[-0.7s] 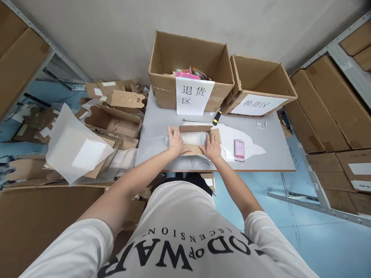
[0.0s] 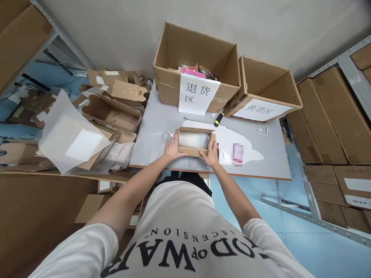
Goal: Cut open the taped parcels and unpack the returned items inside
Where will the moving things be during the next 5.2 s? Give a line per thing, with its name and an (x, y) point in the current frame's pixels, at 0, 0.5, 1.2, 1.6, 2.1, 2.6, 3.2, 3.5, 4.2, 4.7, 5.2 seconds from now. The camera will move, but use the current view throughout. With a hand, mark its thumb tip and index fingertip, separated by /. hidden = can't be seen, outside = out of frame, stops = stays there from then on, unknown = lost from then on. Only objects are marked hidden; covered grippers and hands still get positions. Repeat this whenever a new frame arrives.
small open cardboard box: (194, 142) (195, 142) (194, 135) (194, 131) (196, 132) (197, 139) (184, 143) (204, 154) stops
white foam wrapping sheet: (193, 140) (190, 139) hidden hidden (190, 139) (189, 137) (207, 133) (200, 140) (197, 148) (188, 142) (104, 112)
colorful children's book: hidden hidden hidden hidden hidden (189, 138) (203, 131) (198, 138) (192, 146) (191, 142) (219, 121)
right hand: (201, 152)/(211, 141) (199, 142)/(200, 135) unknown

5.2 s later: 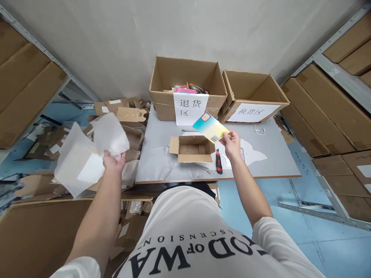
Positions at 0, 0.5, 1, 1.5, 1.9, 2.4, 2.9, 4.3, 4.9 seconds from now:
white foam wrapping sheet: (110, 135) (120, 136) stops
colorful children's book: (210, 127) (199, 132) (189, 147) (192, 150) (195, 151) (197, 150) (191, 154) stops
left hand: (109, 145)/(114, 143) (164, 142)/(179, 139) (187, 153)/(189, 149) (185, 154)/(185, 153) (186, 154)/(188, 152) (194, 165)/(194, 154) (188, 158)/(190, 155) (193, 162)/(196, 155) (190, 157)/(192, 156)
right hand: (224, 132)/(225, 132) (209, 145)/(209, 142) (198, 156)/(200, 145) (202, 158)/(199, 156) (204, 160)/(201, 157) (201, 163)/(199, 159) (201, 162)/(203, 152) (196, 169)/(195, 160) (201, 163)/(200, 156)

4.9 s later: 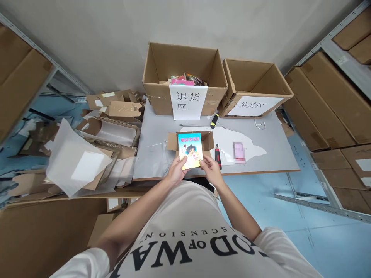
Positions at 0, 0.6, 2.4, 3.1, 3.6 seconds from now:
small open cardboard box: (205, 142) (205, 142) (189, 139) (35, 107) (35, 107)
colorful children's book: (190, 150) (214, 124) (240, 89) hidden hidden
left hand: (188, 156)/(190, 154) (187, 144)/(188, 141) (160, 146)/(174, 146) outside/(20, 235) outside
right hand: (200, 161)/(199, 154) (223, 132)/(220, 130) (198, 152)/(196, 146) (102, 177)/(104, 158) (92, 239)/(93, 237)

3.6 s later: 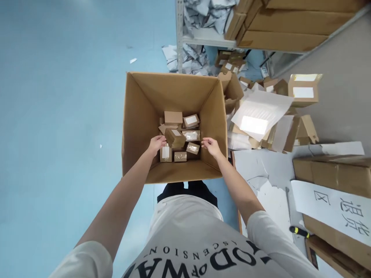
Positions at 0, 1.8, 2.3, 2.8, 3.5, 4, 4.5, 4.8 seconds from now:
taped cardboard parcel with white labels: (175, 138) (172, 141) (175, 143) (175, 136) (190, 143) (236, 182) (257, 207) (262, 210)
left hand: (166, 136)/(166, 137) (163, 143)/(170, 145) unknown
right hand: (204, 141)/(203, 140) (174, 139)/(176, 136) (178, 144)/(179, 139) (174, 141)/(180, 132) (188, 177)/(203, 157) (263, 248)/(268, 222) (287, 267)/(288, 253) (294, 263)/(291, 251)

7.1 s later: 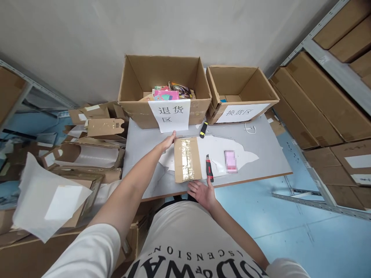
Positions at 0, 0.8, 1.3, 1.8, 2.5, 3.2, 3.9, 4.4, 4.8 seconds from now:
taped cardboard parcel with white labels: hidden (185, 158) (184, 162) (184, 160) (184, 161) (183, 160) (183, 160) (184, 158) (186, 166)
right hand: (209, 176)/(193, 180) (209, 153)/(201, 156) (208, 157)/(200, 158) (201, 174)/(200, 164) (202, 157)/(200, 158) (199, 154)/(200, 160) (202, 174)/(201, 164) (202, 168)/(202, 168) (203, 160)/(207, 169)

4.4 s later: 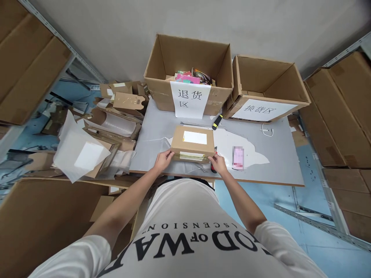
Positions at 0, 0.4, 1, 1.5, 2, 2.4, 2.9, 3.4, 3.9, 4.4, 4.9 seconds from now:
left hand: (173, 154)/(174, 155) (175, 145)/(175, 149) (176, 147)/(174, 145) (173, 144)/(173, 145) (175, 160)/(175, 156) (174, 152)/(175, 149) (175, 146)/(174, 143) (177, 146)/(174, 143) (174, 158)/(173, 153) (174, 159)/(175, 158) (172, 147)/(172, 143)
right hand: (209, 157)/(208, 158) (211, 149)/(214, 158) (209, 146)/(210, 152) (214, 146)/(210, 149) (207, 164)/(208, 154) (210, 154)/(209, 150) (208, 146)/(207, 153) (208, 144)/(207, 149) (207, 163)/(208, 154) (206, 161)/(206, 158) (210, 149)/(210, 154)

